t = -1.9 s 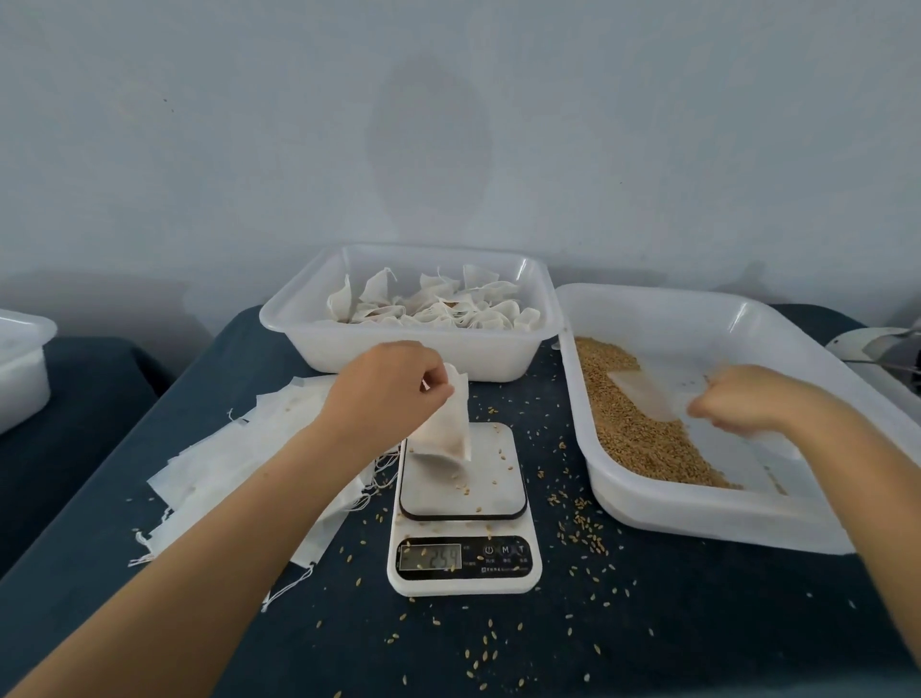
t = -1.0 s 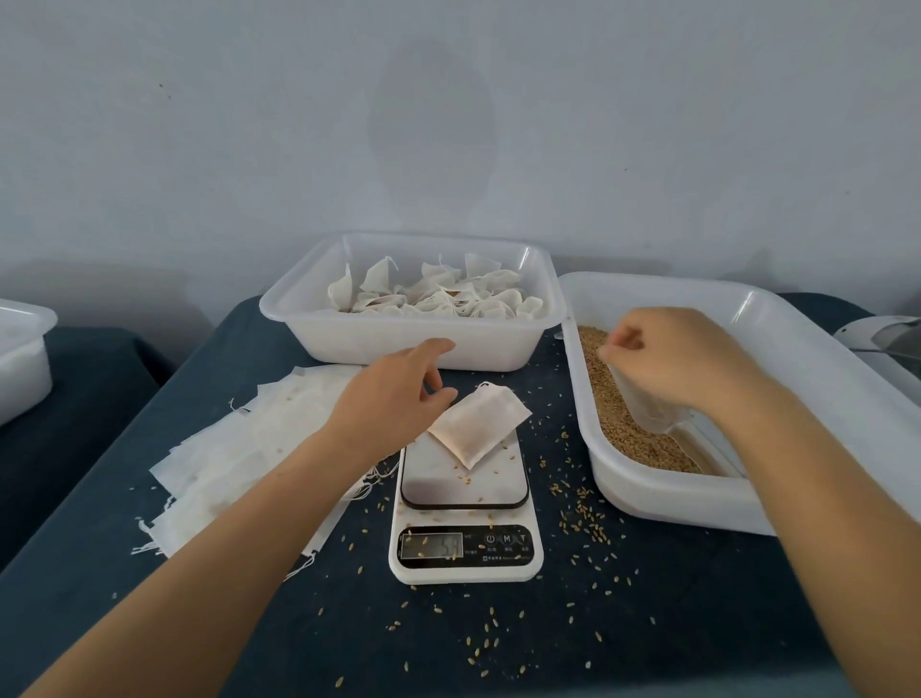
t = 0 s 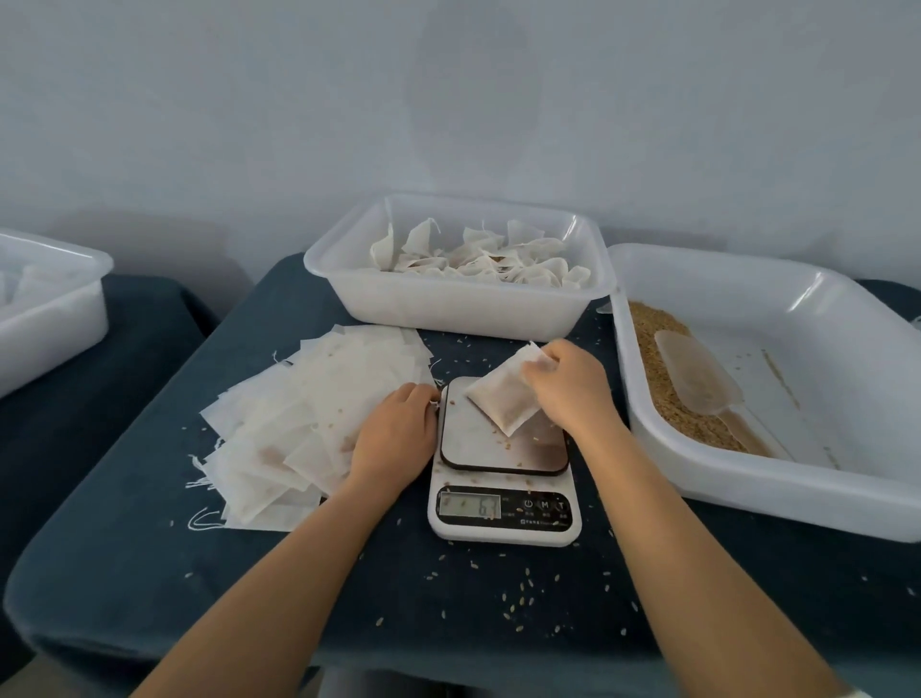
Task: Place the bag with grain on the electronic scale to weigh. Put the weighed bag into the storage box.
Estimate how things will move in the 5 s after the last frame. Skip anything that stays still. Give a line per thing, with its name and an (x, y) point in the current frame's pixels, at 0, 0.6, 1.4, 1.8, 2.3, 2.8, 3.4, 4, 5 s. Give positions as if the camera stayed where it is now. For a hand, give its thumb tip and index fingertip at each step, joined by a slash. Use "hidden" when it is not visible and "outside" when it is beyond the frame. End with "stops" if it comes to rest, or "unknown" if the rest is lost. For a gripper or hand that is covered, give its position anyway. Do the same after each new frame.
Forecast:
white drawstring bag: (509, 390) (508, 364) (520, 270) (499, 206) (451, 240) hidden hidden hidden hidden
white drawstring bag: hidden hidden hidden hidden hidden hidden (367, 395) (377, 396) (474, 349)
left hand: (428, 398)/(434, 395) (430, 400)/(434, 400) (430, 403)/(437, 403) (434, 402)/(441, 401) (434, 405)/(444, 402) (421, 407)/(426, 389) (392, 408)/(369, 393) (356, 380)/(362, 390) (456, 410)/(481, 391)
right hand: (534, 360)/(530, 366) (495, 330)/(502, 329) (504, 246)/(489, 214) (499, 190)/(499, 183) (461, 250)/(458, 250) (395, 282)/(388, 277) (409, 359)/(401, 357) (408, 379)/(407, 350) (444, 362)/(449, 356)

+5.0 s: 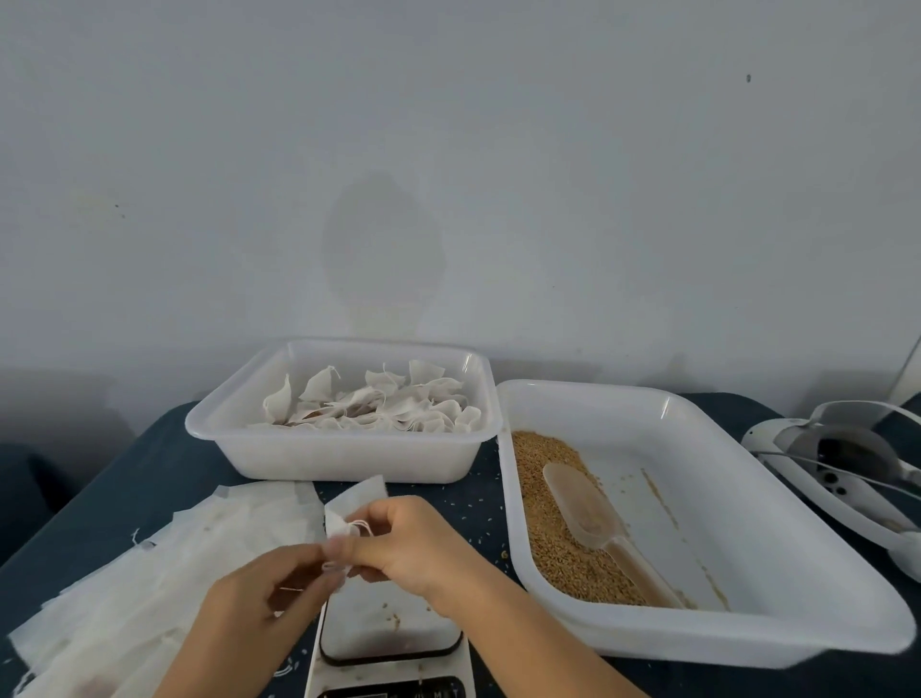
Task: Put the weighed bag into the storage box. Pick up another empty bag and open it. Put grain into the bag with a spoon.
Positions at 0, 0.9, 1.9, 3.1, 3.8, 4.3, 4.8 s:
clear plastic scoop: (589, 515) (589, 515) (579, 520) (573, 538) (556, 463) (435, 516) (442, 531)
white drawstring bag: (354, 518) (386, 581) (372, 573) (382, 571) (372, 556) (333, 555) (339, 547)
left hand: (333, 592)/(355, 572) (354, 587)/(354, 592) (357, 569)/(363, 569) (365, 563)/(374, 562) (355, 543)/(365, 543) (321, 520)/(337, 522) (357, 518)/(370, 524)
right hand: (318, 540)/(328, 528) (384, 547)/(364, 537) (609, 527)/(616, 519) (587, 529)/(609, 534) (578, 475)/(587, 464) (482, 528)/(453, 476) (480, 530)/(448, 484)

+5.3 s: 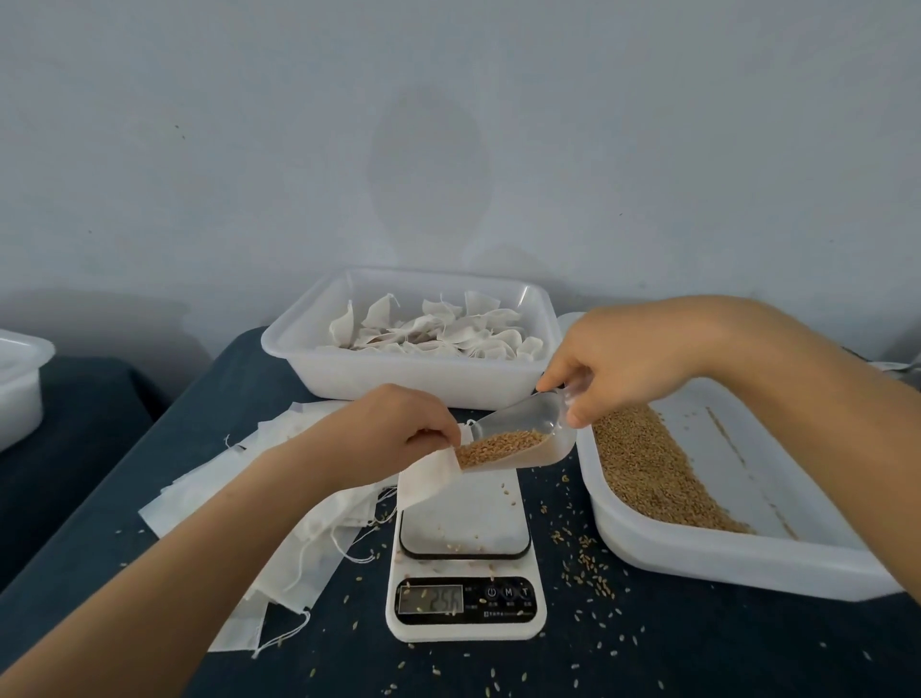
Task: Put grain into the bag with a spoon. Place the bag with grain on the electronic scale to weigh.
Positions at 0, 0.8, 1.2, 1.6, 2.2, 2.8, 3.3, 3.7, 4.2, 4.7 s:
clear plastic scoop: (527, 432) (521, 414) (512, 402) (619, 343) (612, 423) (611, 432) stops
white drawstring bag: (429, 472) (443, 475) (441, 472) (440, 448) (455, 470) (450, 470) (447, 465) (442, 448) (471, 439) (458, 318)
left hand: (449, 432)/(462, 441) (455, 437)/(465, 444) (444, 423)/(455, 429) (437, 396)/(439, 411) (468, 415)/(464, 409) (368, 466)/(366, 453) (366, 472)/(366, 470) (366, 475)/(368, 473) (366, 478)/(368, 475) (373, 476)/(374, 479)
right hand: (552, 420)/(522, 383) (537, 401)/(499, 365) (547, 383)/(521, 364) (626, 365)/(641, 332) (621, 455)/(633, 453) (447, 444)/(467, 407) (444, 434)/(450, 425) (434, 416)/(444, 407) (446, 411)/(456, 399) (452, 296)/(453, 286)

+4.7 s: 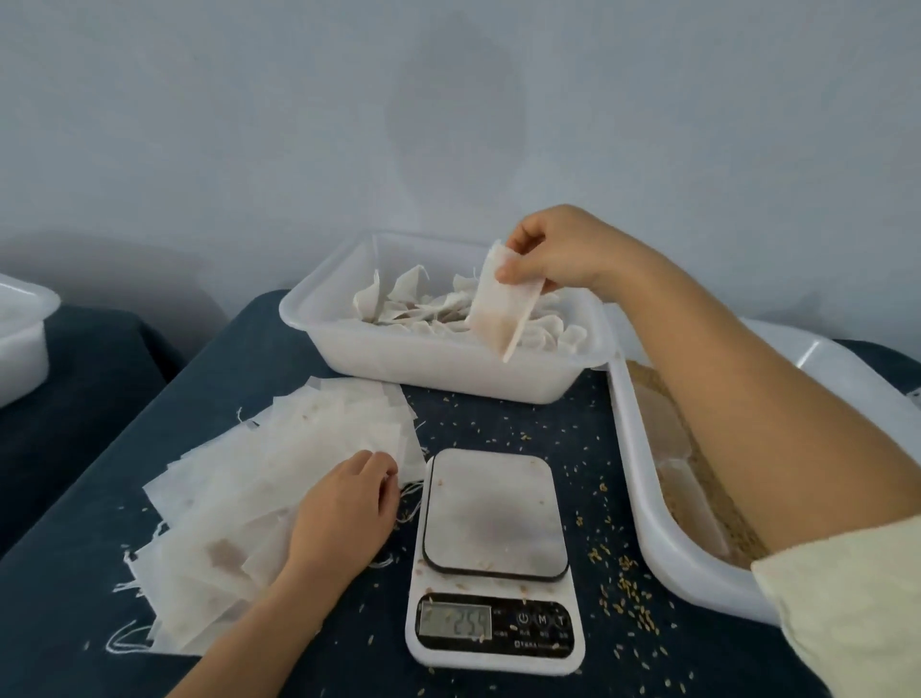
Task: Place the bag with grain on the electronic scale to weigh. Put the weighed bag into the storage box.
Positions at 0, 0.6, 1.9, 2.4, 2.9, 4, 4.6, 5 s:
clear plastic scoop: (666, 439) (666, 439) (666, 439) (666, 439) (666, 439) (700, 427) (694, 478) (670, 448)
white drawstring bag: (504, 301) (450, 323) hidden hidden hidden hidden hidden hidden
white drawstring bag: hidden hidden (333, 524) (469, 545) (480, 541) (533, 498) (543, 510) (529, 497)
left hand: (394, 468)/(395, 470) (396, 466)/(396, 474) (339, 475)/(339, 491) (459, 529)/(478, 543) (482, 538)/(469, 525) (526, 473)/(529, 473) (539, 483)/(541, 484) (508, 477)/(520, 472)
right hand: (499, 275)/(502, 263) (464, 333)/(454, 324) (515, 566)/(508, 561) (485, 529)/(464, 525) (508, 484)/(517, 486) (731, 430)/(756, 449) (714, 467)/(753, 498) (706, 460)/(697, 445)

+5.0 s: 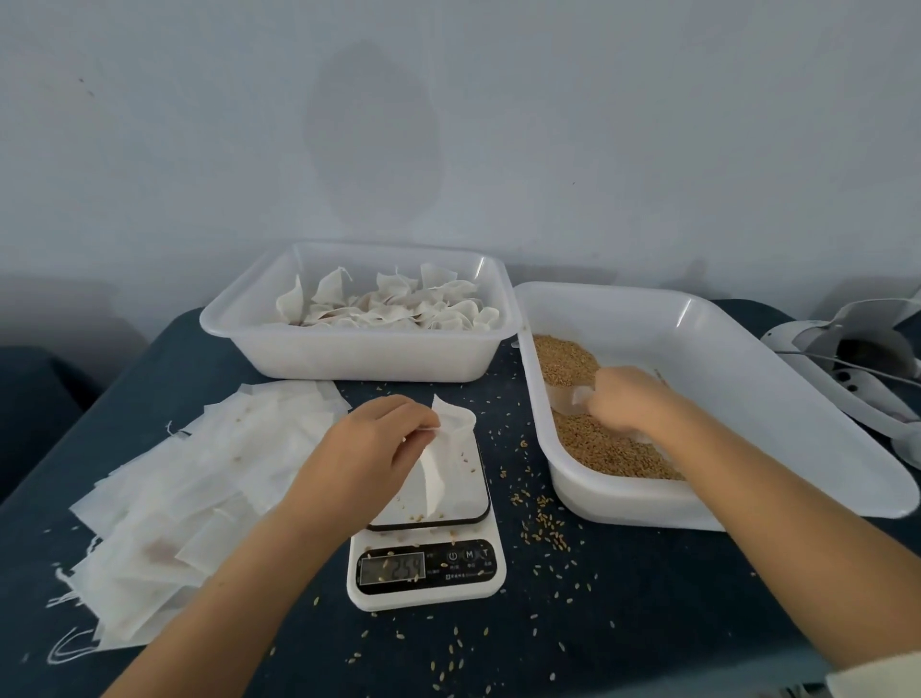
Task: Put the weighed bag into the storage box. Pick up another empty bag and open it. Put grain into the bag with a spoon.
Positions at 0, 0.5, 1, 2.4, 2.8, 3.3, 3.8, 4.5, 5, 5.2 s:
clear plastic scoop: (571, 400) (584, 394) (585, 360) (481, 409) (480, 403) (470, 397) (458, 382) (505, 350) (582, 400) (581, 403)
white drawstring bag: (443, 450) (446, 444) (419, 429) (370, 456) (372, 461) (376, 465) (382, 453) (387, 433) (399, 423) (393, 431)
left hand: (424, 437)/(433, 431) (427, 432)/(436, 424) (402, 410)/(407, 405) (399, 413)/(406, 419) (407, 416)/(414, 424) (400, 418)/(409, 424) (394, 409)/(408, 413) (371, 388)/(375, 400) (401, 379)/(388, 385) (407, 383)/(387, 387)
right hand: (599, 405)/(595, 396) (600, 389)/(618, 404) (618, 368)/(622, 354) (535, 386)/(503, 372) (524, 373)/(499, 371) (510, 367)/(483, 356) (487, 356)/(463, 347) (567, 337)/(544, 328) (608, 409)/(640, 424) (602, 429)/(645, 452)

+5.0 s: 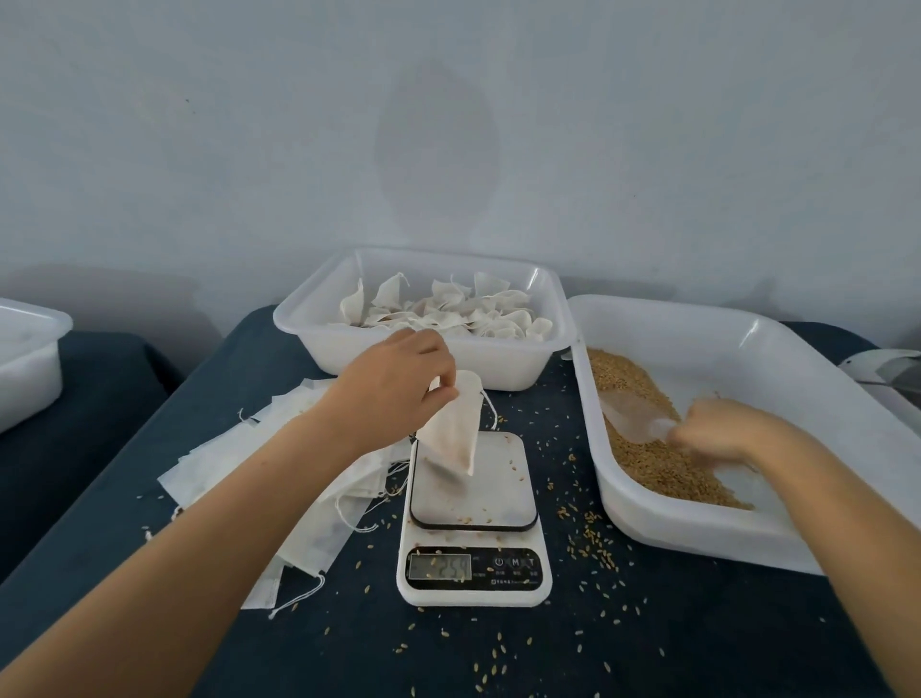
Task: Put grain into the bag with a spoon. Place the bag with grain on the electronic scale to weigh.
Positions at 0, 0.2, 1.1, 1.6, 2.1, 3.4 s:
clear plastic scoop: (636, 417) (635, 421) (640, 438) stops
white drawstring bag: (452, 426) (446, 433) (472, 446) (472, 446) (475, 440) (477, 361)
left hand: (458, 383)/(445, 388) (463, 387)/(444, 390) (465, 405)/(455, 347) (416, 425)/(402, 387) (400, 450)/(392, 425) (400, 465)/(395, 452)
right hand: (664, 429)/(698, 447) (656, 449)/(703, 477) (568, 396)/(565, 386) (468, 403)/(484, 397) (471, 409)/(479, 403) (467, 336)/(470, 336)

